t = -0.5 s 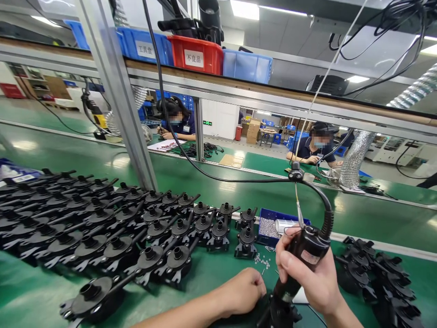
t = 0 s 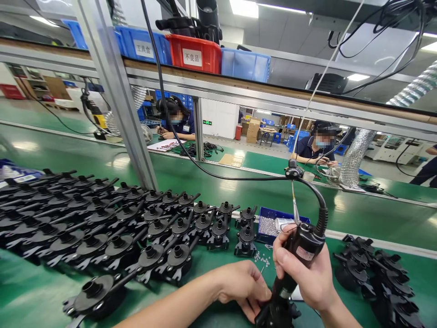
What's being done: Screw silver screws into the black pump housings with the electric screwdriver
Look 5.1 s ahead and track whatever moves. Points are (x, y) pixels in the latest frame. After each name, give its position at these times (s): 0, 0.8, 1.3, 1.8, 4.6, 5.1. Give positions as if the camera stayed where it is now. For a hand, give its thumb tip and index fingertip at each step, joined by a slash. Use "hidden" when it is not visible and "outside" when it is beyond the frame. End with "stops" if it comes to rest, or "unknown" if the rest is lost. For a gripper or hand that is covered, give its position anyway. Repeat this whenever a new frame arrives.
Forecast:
black electric screwdriver: (299, 257) (303, 270) (296, 264) (295, 261) hidden (298, 268)
left hand: (275, 307)/(267, 304) (273, 323)/(263, 312) (274, 321)/(265, 313) (279, 327)/(266, 312) unknown
right hand: (278, 246)/(278, 241) (291, 288)/(291, 268) (271, 259)/(272, 252) (274, 261)/(275, 250) unknown

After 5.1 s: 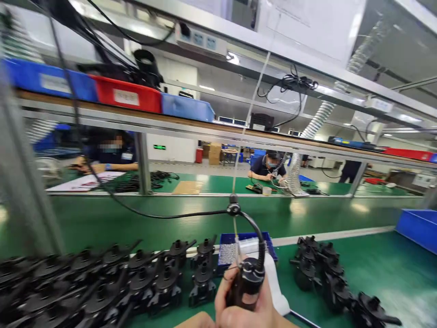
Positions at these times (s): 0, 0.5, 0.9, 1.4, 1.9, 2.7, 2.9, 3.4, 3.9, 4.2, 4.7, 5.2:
black electric screwdriver: (247, 288) (252, 285) (249, 284) (238, 288) (243, 288) (244, 288) (243, 288) (248, 286) (244, 281) (248, 281) (245, 283) (244, 283)
black pump housing: (203, 283) (203, 283) (203, 283) (203, 283) (203, 283) (199, 276) (196, 271) stops
left hand: (258, 292)/(249, 291) outside outside outside (219, 314)/(221, 320) outside/(213, 321) (210, 321)/(211, 323) (212, 312)/(209, 326) (204, 316)/(211, 311) (222, 325)/outside outside outside
right hand: (228, 321)/(231, 273) (236, 292)/(245, 267) (231, 287)/(238, 265) (216, 290)/(216, 290) (218, 292)/(222, 292) (220, 295)/(224, 293) (219, 293)/(224, 292) (226, 282)/(232, 284) (225, 276)/(230, 272) (230, 268)/(236, 267) (225, 274)/(228, 275) (224, 277)/(228, 274)

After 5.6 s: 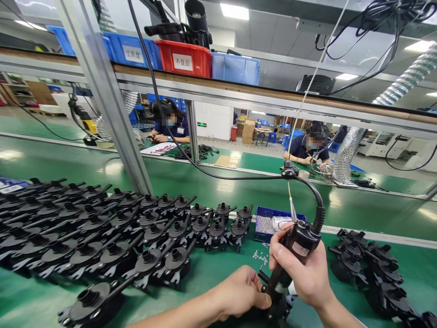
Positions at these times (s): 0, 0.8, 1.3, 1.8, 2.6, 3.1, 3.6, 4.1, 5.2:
black electric screwdriver: (294, 254) (292, 254) (283, 249) (284, 250) (294, 253) (289, 255) (293, 256) (286, 260) (290, 258)
black pump housing: (274, 307) (278, 306) (280, 306) (280, 306) (289, 312) (293, 323) outside hidden hidden
left hand: (277, 307)/(258, 301) (273, 309)/(262, 292) (275, 311)/(263, 299) (276, 311)/(262, 290) (274, 311)/(261, 294) (277, 316)/(266, 291) (281, 313)/(267, 299) unknown
right hand: (276, 241)/(279, 239) (275, 251)/(276, 239) (289, 252)/(268, 234) (305, 247)/(273, 226) (294, 248)/(276, 236) (271, 245)/(270, 240) (275, 244)/(274, 239) (265, 243)/(271, 248) (270, 244)/(272, 242)

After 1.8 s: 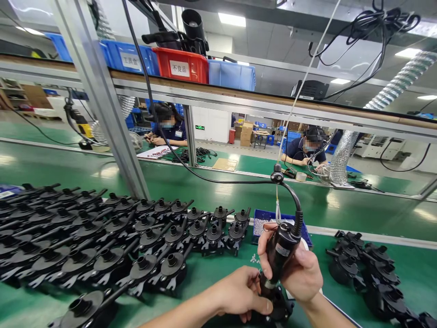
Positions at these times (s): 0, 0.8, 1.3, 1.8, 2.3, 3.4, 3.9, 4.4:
black electric screwdriver: (279, 253) (289, 256) (285, 258) (289, 259) (282, 262) (286, 261) stops
left hand: (273, 316)/(260, 294) (272, 316)/(258, 298) (275, 320)/(264, 296) (279, 318)/(265, 304) unknown
right hand: (299, 249)/(268, 229) (288, 250)/(272, 239) (266, 248)/(266, 243) (271, 247)/(270, 242) (260, 246)/(267, 251) (265, 247)/(268, 245) (266, 246)/(269, 244) (269, 248)/(271, 243)

